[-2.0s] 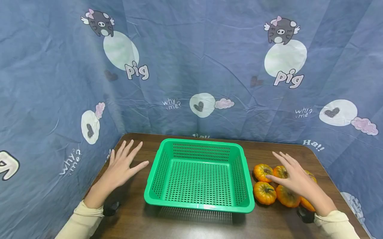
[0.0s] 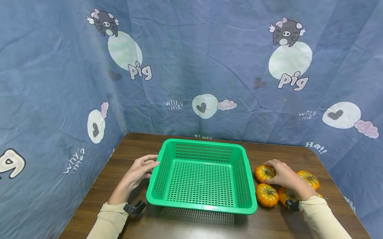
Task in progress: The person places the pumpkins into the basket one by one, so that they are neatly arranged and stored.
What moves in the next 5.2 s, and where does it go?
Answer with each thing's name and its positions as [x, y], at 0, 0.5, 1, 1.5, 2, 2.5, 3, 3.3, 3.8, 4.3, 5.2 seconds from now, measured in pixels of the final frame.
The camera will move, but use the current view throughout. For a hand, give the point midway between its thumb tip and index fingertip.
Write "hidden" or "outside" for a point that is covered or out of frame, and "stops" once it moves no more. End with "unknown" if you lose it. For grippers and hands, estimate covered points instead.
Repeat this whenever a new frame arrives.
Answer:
small orange pumpkin: [265, 174] [264, 171] [264, 167] [260, 161] [251, 157] [237, 155] [224, 155] [217, 156] [206, 157] [197, 160] [185, 160]
right hand: [256, 173] [255, 168] [257, 164] [253, 158] [243, 154] [230, 153] [217, 153] [210, 154] [199, 156] [189, 158] [178, 159]

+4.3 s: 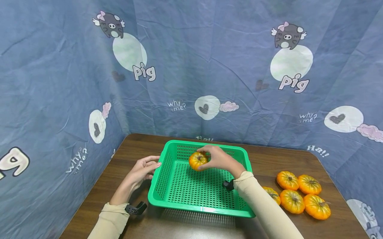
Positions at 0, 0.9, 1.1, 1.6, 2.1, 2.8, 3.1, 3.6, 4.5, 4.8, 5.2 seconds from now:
small orange pumpkin: [199, 161] [187, 161] stops
right hand: [191, 159] [179, 161] [179, 161] [179, 162] [182, 156] [198, 149] [211, 148] [238, 148] [274, 168] [277, 171] [278, 174]

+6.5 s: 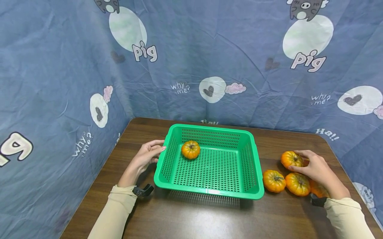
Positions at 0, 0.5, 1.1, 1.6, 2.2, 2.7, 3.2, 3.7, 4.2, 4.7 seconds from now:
small orange pumpkin: [293, 161] [288, 155] [277, 150] [264, 146] [247, 141] [234, 141] [222, 141] [215, 145] [212, 148] [209, 151]
right hand: [283, 158] [280, 154] [269, 148] [256, 144] [240, 140] [227, 140] [215, 141] [207, 144] [204, 148] [202, 151]

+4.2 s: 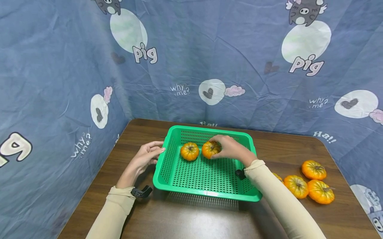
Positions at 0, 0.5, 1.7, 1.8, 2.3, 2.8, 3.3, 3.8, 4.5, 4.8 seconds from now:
right hand: [203, 149] [201, 153] [202, 150] [202, 149] [211, 143] [227, 139] [251, 141] [276, 149] [298, 158] [305, 162]

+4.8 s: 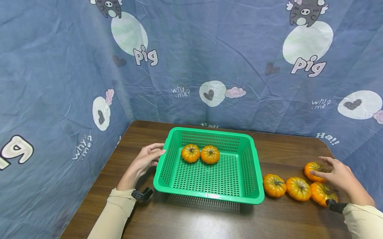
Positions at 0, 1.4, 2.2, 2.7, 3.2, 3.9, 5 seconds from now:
small orange pumpkin: [316, 172] [311, 168] [292, 160] [280, 156] [267, 151] [243, 147] [228, 152]
right hand: [307, 164] [302, 164] [283, 157] [272, 154] [258, 149] [235, 146] [218, 152]

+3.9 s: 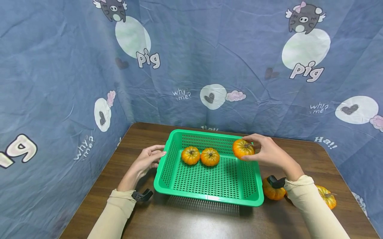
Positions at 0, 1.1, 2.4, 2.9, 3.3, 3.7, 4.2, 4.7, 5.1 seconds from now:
small orange pumpkin: [244, 149] [228, 154] [227, 159] stops
right hand: [235, 148] [218, 154] [217, 159] [218, 157] [221, 153] [227, 152] [236, 152] [251, 157] [258, 174]

